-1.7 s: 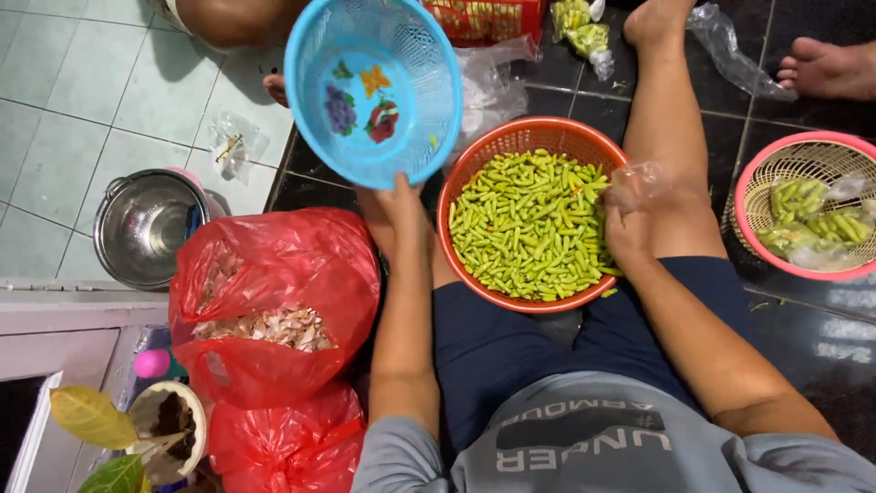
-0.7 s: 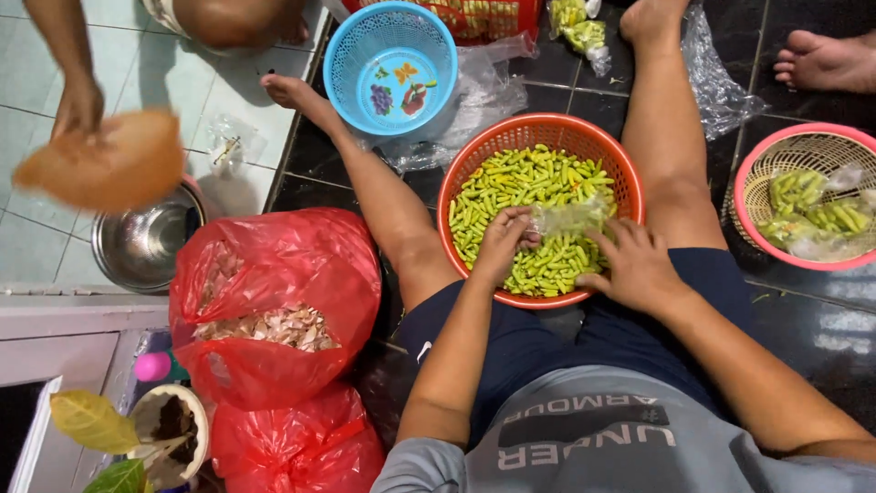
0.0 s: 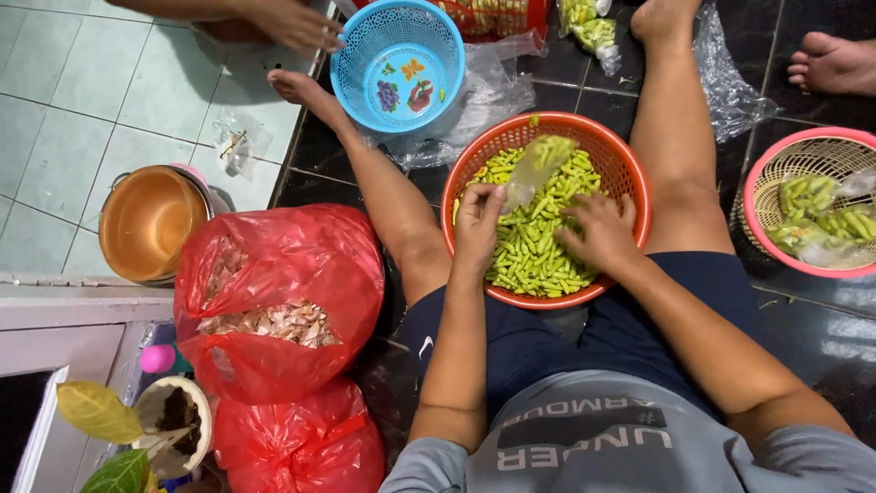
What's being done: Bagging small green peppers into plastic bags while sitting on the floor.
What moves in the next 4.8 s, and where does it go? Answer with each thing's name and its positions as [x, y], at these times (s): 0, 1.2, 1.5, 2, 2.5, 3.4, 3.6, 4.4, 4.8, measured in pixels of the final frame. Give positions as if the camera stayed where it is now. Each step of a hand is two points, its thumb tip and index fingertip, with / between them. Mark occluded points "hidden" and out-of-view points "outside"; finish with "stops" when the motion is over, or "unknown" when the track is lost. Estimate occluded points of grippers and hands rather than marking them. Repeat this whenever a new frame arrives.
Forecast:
small clear plastic bag for peppers: [539, 167] [558, 219] [561, 226] [558, 243] [569, 232] [579, 213] [583, 217] [522, 195] [515, 209]
left hand: [502, 191]/[502, 192] [552, 244]/[544, 244] [534, 234]/[531, 234] [542, 244]/[533, 232] [570, 251]/[562, 226] [575, 210]/[562, 186] [583, 219]/[577, 191] [548, 212]/[538, 186] [540, 242]/[544, 196]
right hand: [554, 231]/[558, 208] [554, 224]/[553, 227] [555, 247]/[557, 229] [566, 239]/[565, 227] [575, 231]/[567, 210] [579, 216]/[580, 181] [585, 207]/[586, 175] [531, 180]/[535, 149] [524, 223]/[522, 213]

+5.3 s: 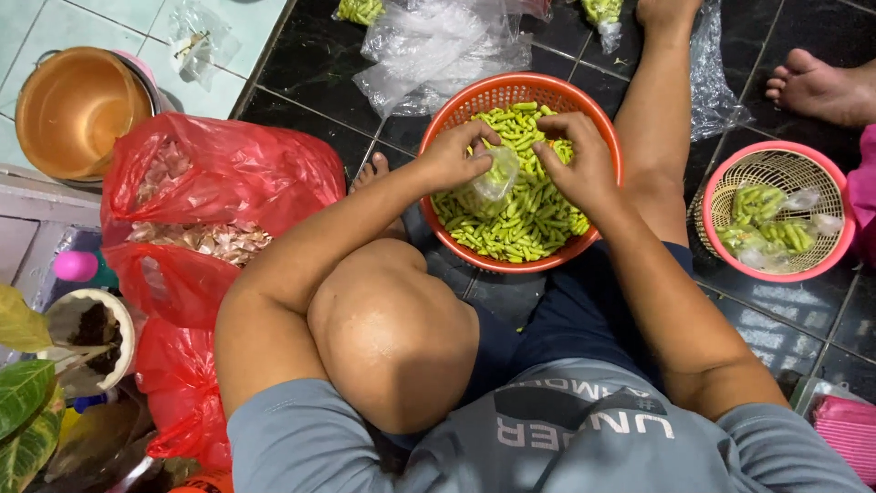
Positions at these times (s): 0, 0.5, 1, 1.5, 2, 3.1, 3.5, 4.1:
small clear plastic bag for peppers: [490, 178] [494, 174] [498, 169] [497, 177] [493, 174] [497, 157] [517, 128] [500, 99]
left hand: [486, 160]/[498, 142] [496, 152]/[493, 148] [496, 142]/[493, 141] [493, 143]/[494, 142] [486, 137]/[487, 139] [498, 101]/[500, 97] [509, 88]/[520, 70] [476, 76]/[518, 126]
right hand: [532, 152]/[535, 128] [518, 214]/[518, 182] [546, 164]/[541, 150] [512, 153]/[509, 139] [517, 157]/[522, 138] [525, 121]/[532, 122] [493, 150]/[514, 77] [489, 104]/[491, 91]

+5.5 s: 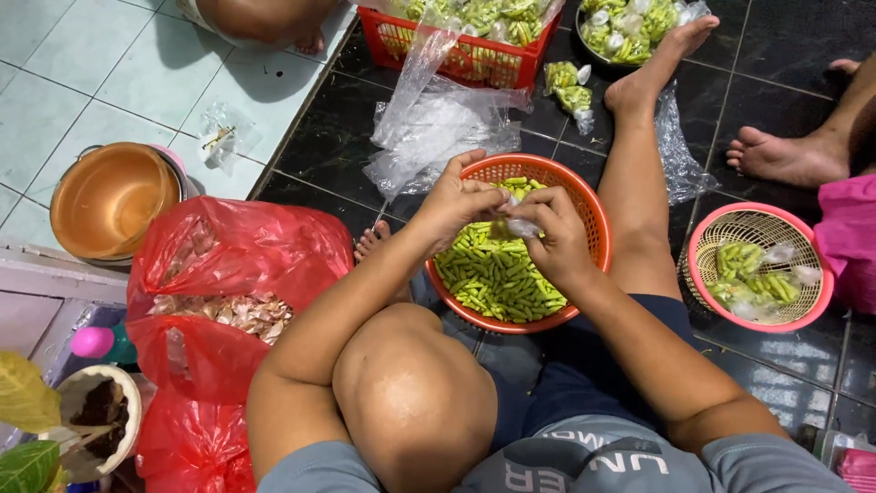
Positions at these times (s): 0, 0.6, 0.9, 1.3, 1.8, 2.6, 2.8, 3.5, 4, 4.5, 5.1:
small clear plastic bag for peppers: [517, 219] [508, 222] [511, 223] [508, 216] [510, 227] [540, 245] [533, 198] hidden hidden hidden hidden
small clear plastic bag for peppers: hidden hidden hidden hidden hidden [551, 148] [551, 148] [551, 148] [541, 149] [498, 177] [497, 202]
left hand: [503, 195]/[478, 156] [513, 211]/[523, 166] [512, 202]/[526, 177] [511, 224]/[530, 179] [508, 221]/[532, 171] [495, 243]/[510, 199] [487, 259]/[499, 222] [485, 260]/[496, 226] [495, 250]/[500, 221] [490, 205]/[484, 177] [491, 214]/[490, 187]
right hand: [515, 214]/[508, 205] [510, 218]/[518, 186] [513, 207]/[520, 204] [519, 212]/[529, 203] [512, 208]/[509, 195] [544, 211]/[539, 196] [542, 186]/[539, 169] [540, 64]/[536, 65] [572, 159]/[574, 157] [509, 211]/[518, 176] [521, 200]/[514, 200]

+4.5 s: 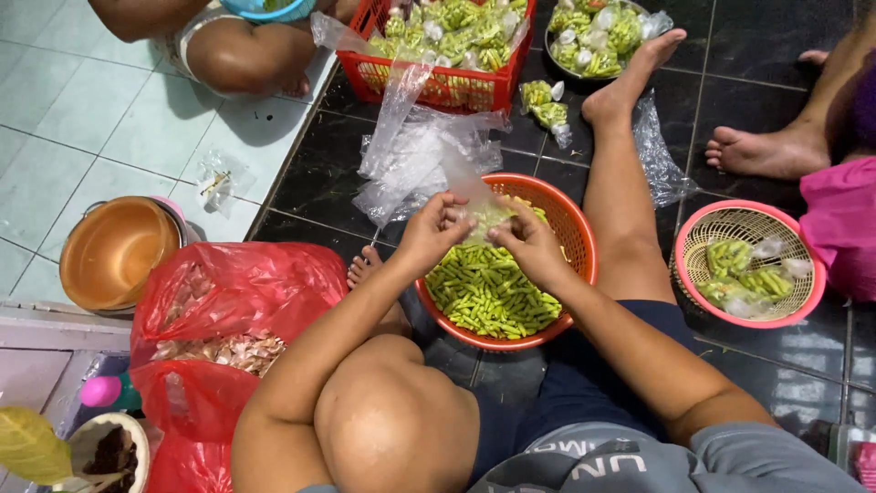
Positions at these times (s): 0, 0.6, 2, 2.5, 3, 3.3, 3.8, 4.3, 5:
small clear plastic bag for peppers: [474, 201] [474, 226] [472, 223] [470, 230] [477, 244] [476, 239] [470, 255] [455, 233] [453, 230]
left hand: [472, 227]/[465, 201] [472, 236]/[469, 211] [462, 238]/[463, 225] [466, 242]/[465, 224] [459, 245]/[458, 229] [466, 248]/[465, 235] [473, 288]/[488, 219] [480, 254]/[470, 201] [480, 245]/[461, 181]
right hand: [491, 231]/[496, 198] [500, 221]/[494, 221] [499, 231]/[492, 236] [475, 250]/[481, 236] [483, 254]/[492, 225] [479, 258]/[477, 261] [477, 260]/[486, 248] [488, 222]/[481, 209] [477, 278]/[492, 249]

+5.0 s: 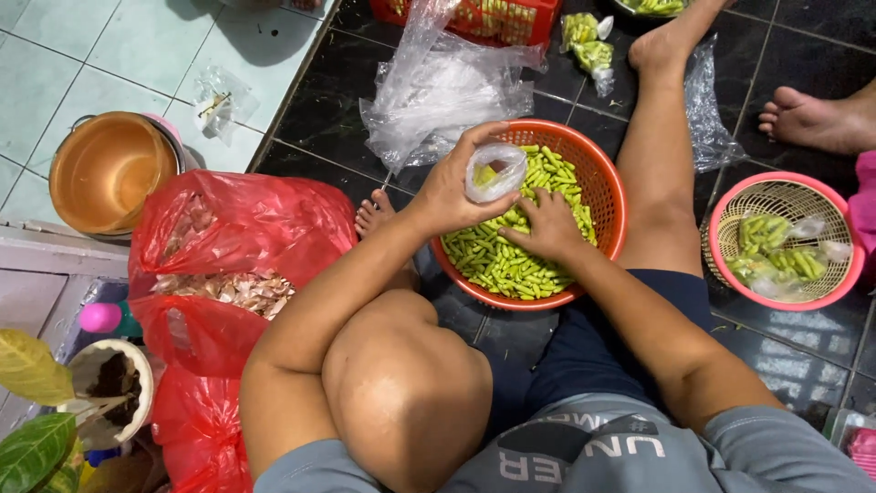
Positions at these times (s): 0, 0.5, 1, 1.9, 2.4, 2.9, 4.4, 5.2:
small clear plastic bag for peppers: [494, 174] [492, 179] [494, 188] [498, 181] [495, 178] [491, 179] [501, 184] [505, 197]
handful of small green peppers: hidden [536, 204] [514, 167] [526, 152] [524, 166] [490, 164] hidden hidden
left hand: [517, 195]/[505, 117] [505, 206]/[504, 128] [510, 216]/[507, 138] [516, 208]/[507, 138] [516, 210]/[502, 126] [518, 204]/[499, 127] [512, 221]/[506, 117] [503, 185]/[500, 176]
right hand: [499, 230]/[516, 201] [526, 213]/[522, 195] [506, 189]/[491, 162] [513, 182]/[499, 147] [509, 188]/[502, 165] [469, 175]/[466, 156] [514, 201]/[516, 187] [508, 179]/[506, 161]

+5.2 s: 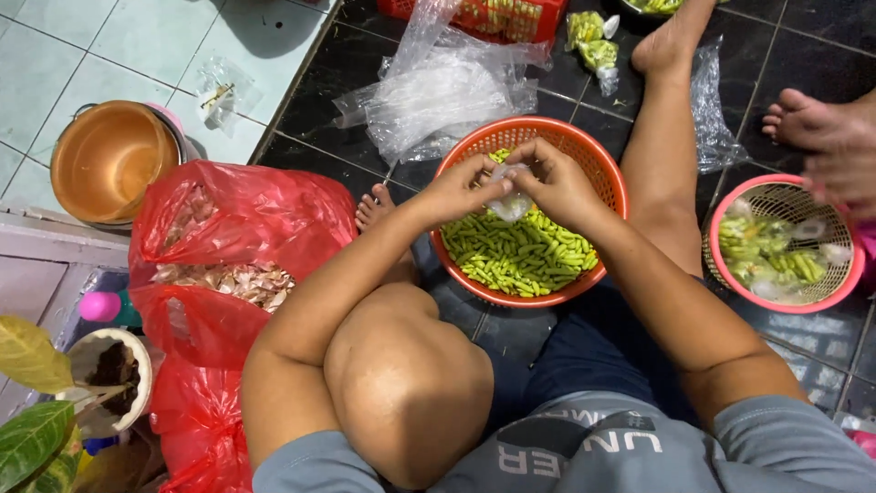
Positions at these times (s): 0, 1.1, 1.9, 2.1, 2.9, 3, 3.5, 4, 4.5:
small clear plastic bag for peppers: [508, 193] [490, 212] [492, 208] [492, 204] [491, 199] [492, 204] [487, 200] [488, 195] [489, 188]
left hand: [506, 180]/[503, 172] [486, 196]/[485, 185] [485, 189]/[481, 186] [486, 186]/[480, 185] [486, 179]/[481, 181] [485, 179]/[482, 181] [479, 175]/[479, 178] [486, 194]/[480, 181] [493, 137]/[492, 140]
right hand: [511, 175]/[509, 157] [504, 229]/[530, 180] [534, 211]/[528, 196] [536, 199]/[530, 176] [508, 197]/[499, 188] [500, 198]/[493, 192] [498, 187]/[489, 160] [498, 191]/[501, 176] [496, 186]/[506, 176]

